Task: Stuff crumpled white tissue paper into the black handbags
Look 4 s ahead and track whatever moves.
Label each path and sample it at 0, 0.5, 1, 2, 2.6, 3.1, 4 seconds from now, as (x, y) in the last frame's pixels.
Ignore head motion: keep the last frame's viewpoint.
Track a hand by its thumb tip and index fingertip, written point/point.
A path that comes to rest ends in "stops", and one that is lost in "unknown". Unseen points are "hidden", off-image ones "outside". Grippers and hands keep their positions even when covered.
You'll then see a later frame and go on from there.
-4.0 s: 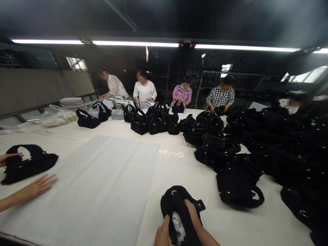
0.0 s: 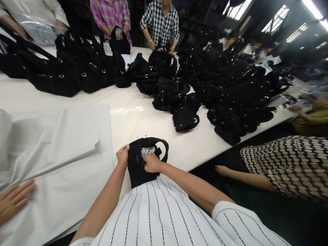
small black handbag: (145, 161) (144, 163) (142, 156) (141, 154) (143, 151) (139, 156) (139, 152)
crumpled white tissue paper: (147, 152) (141, 160) (137, 158) hidden (144, 150) (142, 151) (138, 152)
left hand: (130, 145)/(129, 145) (129, 142)/(137, 148) (125, 153)/(123, 154) (144, 153)/(144, 152) (122, 138)/(124, 136) (129, 148)/(135, 144) (120, 147)/(129, 145)
right hand: (146, 166)/(145, 167) (139, 175)/(137, 176) (139, 181)/(131, 179) (146, 156)/(146, 157) (148, 134)/(144, 133) (145, 141)/(140, 142) (138, 138)/(135, 134)

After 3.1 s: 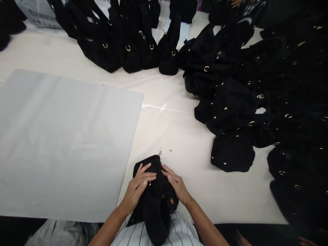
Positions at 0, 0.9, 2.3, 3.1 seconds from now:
small black handbag: (154, 195) (156, 184) (153, 193) (154, 194)
crumpled white tissue paper: (160, 185) (154, 184) (151, 183) hidden
left hand: (146, 181)/(155, 176) (136, 169)/(148, 164) (149, 193)/(148, 190) (152, 194)/(154, 178)
right hand: (169, 175)/(162, 169) (162, 171)/(159, 156) (160, 194)/(159, 196) (168, 202)/(162, 192)

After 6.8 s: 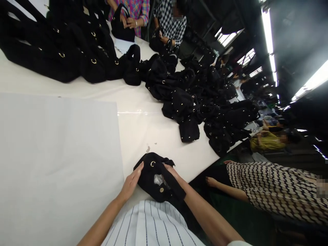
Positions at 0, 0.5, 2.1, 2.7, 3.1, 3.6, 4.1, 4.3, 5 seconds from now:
small black handbag: (156, 178) (153, 195) (162, 169) (159, 175) (166, 175) (169, 176) (167, 173) (167, 173) (164, 174)
crumpled white tissue paper: (158, 180) hidden (170, 167) (160, 171) (163, 170) (168, 171) (167, 165) (168, 163) (162, 164)
left hand: (140, 168)/(144, 163) (143, 164)/(144, 158) (144, 154)/(147, 153) (148, 165)/(145, 166) (155, 169)/(153, 166) (166, 176)/(157, 177) (165, 172)/(162, 174) (165, 170)/(164, 171) (160, 175)/(160, 173)
right hand: (158, 167)/(160, 169) (155, 192)/(150, 185) (166, 159)/(163, 162) (185, 161)/(181, 159) (178, 155)/(172, 151) (175, 171)/(174, 168) (171, 171)/(170, 173) (170, 170)/(170, 174) (166, 172)/(167, 176)

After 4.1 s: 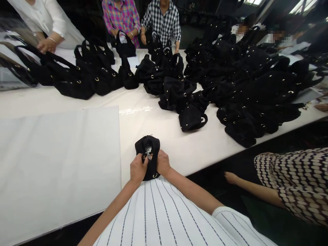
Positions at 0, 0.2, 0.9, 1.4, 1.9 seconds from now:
small black handbag: (148, 157) (148, 157) (144, 157) (142, 159) (142, 159)
crumpled white tissue paper: (149, 150) (149, 148) (142, 149) (140, 150) hidden
left hand: (146, 156)/(144, 158) (146, 154)/(145, 155) (142, 159)/(142, 157) (140, 162)/(140, 163) (141, 161)/(141, 163)
right hand: (152, 155)/(152, 157) (150, 154)/(151, 158) (144, 156)/(146, 159) (194, 130)/(189, 132) (159, 158)/(154, 156)

